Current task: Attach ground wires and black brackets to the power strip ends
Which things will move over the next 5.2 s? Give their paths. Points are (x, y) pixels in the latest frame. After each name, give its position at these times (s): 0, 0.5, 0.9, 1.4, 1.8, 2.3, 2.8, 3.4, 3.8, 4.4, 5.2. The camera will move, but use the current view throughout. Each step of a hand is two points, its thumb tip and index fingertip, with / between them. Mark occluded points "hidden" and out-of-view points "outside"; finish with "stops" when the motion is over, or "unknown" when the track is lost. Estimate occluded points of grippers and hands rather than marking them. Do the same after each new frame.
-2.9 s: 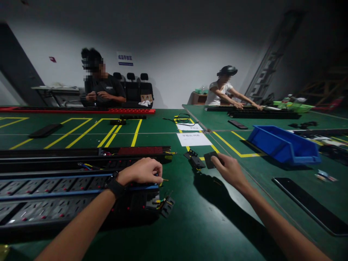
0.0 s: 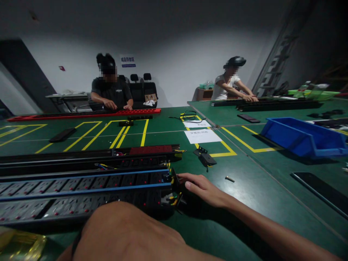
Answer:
small metal screw: (229, 179) (229, 179) (229, 179) (229, 179) (229, 179) (229, 179) (229, 179) hidden hidden hidden (198, 178)
right hand: (184, 184)/(174, 178) (184, 184)/(175, 178) (185, 182)/(176, 176) (185, 178)/(175, 173) (182, 185)/(173, 175) (183, 184)/(174, 176) (188, 168)/(182, 173) (192, 172)/(200, 182) (225, 177)/(225, 175) (204, 170)/(204, 174) (200, 180)/(198, 177)

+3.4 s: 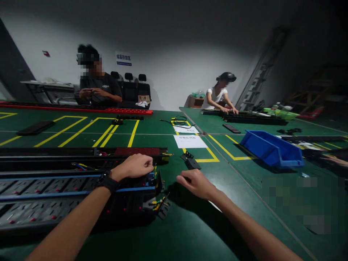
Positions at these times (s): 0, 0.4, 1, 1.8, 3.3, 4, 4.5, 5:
left hand: (151, 167)/(147, 171) (151, 168)/(147, 172) (151, 168)/(148, 172) (178, 184)/(177, 180) (153, 161)/(153, 161) (151, 163)/(150, 165) (154, 164)/(158, 163) (154, 164)/(156, 165)
right hand: (177, 177)/(184, 187) (208, 183)/(208, 181) (189, 175)/(188, 179) (184, 185)/(183, 182) (177, 177)/(177, 183) stops

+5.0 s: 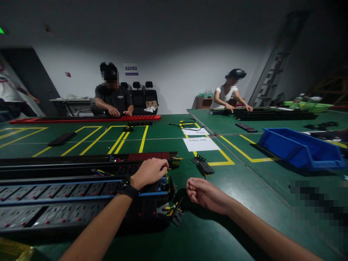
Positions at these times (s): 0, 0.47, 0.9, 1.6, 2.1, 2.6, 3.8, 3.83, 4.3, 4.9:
right hand: (188, 182)/(189, 188) (188, 183)/(189, 189) (189, 183)/(190, 189) (188, 183)/(190, 189) (188, 183)/(189, 189) (188, 183)/(189, 188) (188, 183)/(189, 188) (188, 183)/(189, 188) (191, 180)/(191, 186) (209, 169)/(205, 165)

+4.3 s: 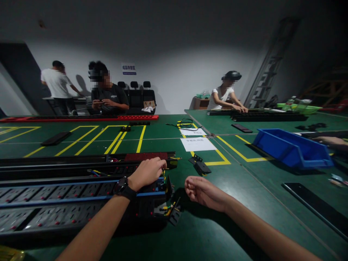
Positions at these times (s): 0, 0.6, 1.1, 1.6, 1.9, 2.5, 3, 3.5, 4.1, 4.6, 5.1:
black end plate: (202, 168) (202, 169) (205, 165) (186, 169) (171, 172) (168, 172) stops
right hand: (188, 180)/(189, 186) (207, 169)/(202, 165) (211, 162)/(205, 163) (189, 177)/(182, 168) (177, 178)/(170, 174) (174, 178)/(164, 167) (180, 183)/(163, 168) (179, 185)/(163, 169) (178, 175)/(172, 166) (183, 167)/(180, 166) (200, 166)/(198, 168)

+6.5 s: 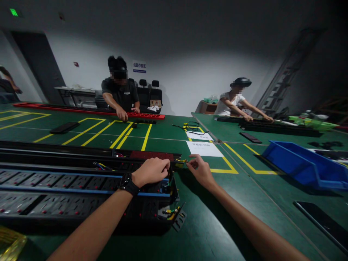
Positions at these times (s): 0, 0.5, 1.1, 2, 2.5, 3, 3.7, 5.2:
black bracket with holes: hidden hidden hidden (204, 160) (198, 156) (191, 159) (188, 163) (187, 164)
left hand: (164, 170)/(166, 171) (165, 170)/(167, 170) (164, 170)/(166, 171) (164, 170)/(166, 171) (164, 170)/(166, 171) (164, 170)/(166, 171) (164, 170)/(166, 171) (170, 205)/(172, 205)
right hand: (188, 164)/(188, 159) (187, 166)/(186, 161) (188, 163)/(186, 164) (202, 159)/(202, 162) (198, 160)/(194, 154) (191, 161)/(187, 156) (186, 164)/(185, 164) (199, 185)/(192, 180)

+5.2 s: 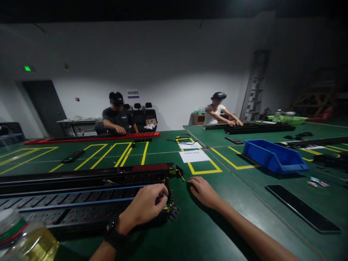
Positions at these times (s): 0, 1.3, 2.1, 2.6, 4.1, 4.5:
left hand: (165, 198)/(167, 199) (154, 245)/outside (155, 246)/outside (154, 245)/outside (154, 243)/(149, 260) (155, 243)/(149, 260)

